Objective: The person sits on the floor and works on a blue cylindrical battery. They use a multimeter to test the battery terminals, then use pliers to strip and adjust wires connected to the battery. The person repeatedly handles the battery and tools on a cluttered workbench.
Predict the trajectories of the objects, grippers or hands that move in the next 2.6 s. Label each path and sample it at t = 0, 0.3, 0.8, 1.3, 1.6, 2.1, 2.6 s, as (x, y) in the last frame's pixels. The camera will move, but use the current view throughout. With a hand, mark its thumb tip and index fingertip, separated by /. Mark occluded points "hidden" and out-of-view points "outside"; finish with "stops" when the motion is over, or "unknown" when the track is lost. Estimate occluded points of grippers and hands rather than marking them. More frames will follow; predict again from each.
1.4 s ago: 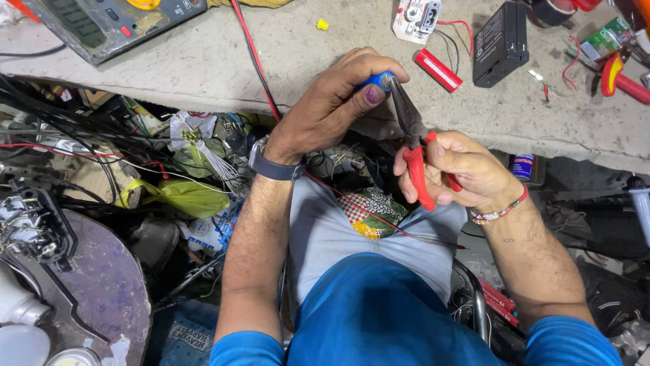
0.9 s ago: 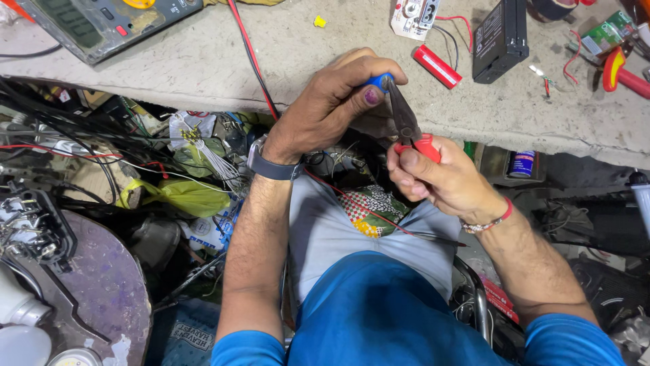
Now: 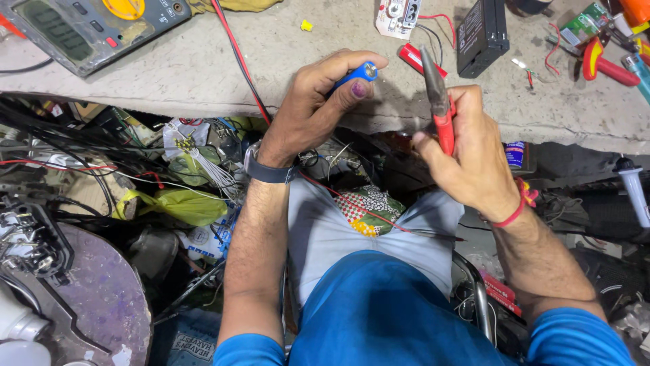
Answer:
blue cylindrical battery: (357, 75) (353, 77) (361, 89) (355, 83) (345, 63) (341, 60) (341, 94)
red-handled needle-nose pliers: (441, 110) (416, 93) (400, 90) (396, 87) (415, 86) (462, 145) (447, 160)
left hand: (367, 87)/(381, 62) (370, 88)/(376, 62) (371, 101)/(376, 87) (369, 90)/(377, 70) (359, 71)/(361, 37) (347, 73)/(357, 48) (380, 98)/(368, 79)
right hand: (422, 140)/(446, 105) (419, 128)/(441, 80) (407, 116)/(420, 71) (400, 94)/(415, 83) (413, 92)/(431, 76) (452, 155)/(480, 134) (426, 178)/(421, 168)

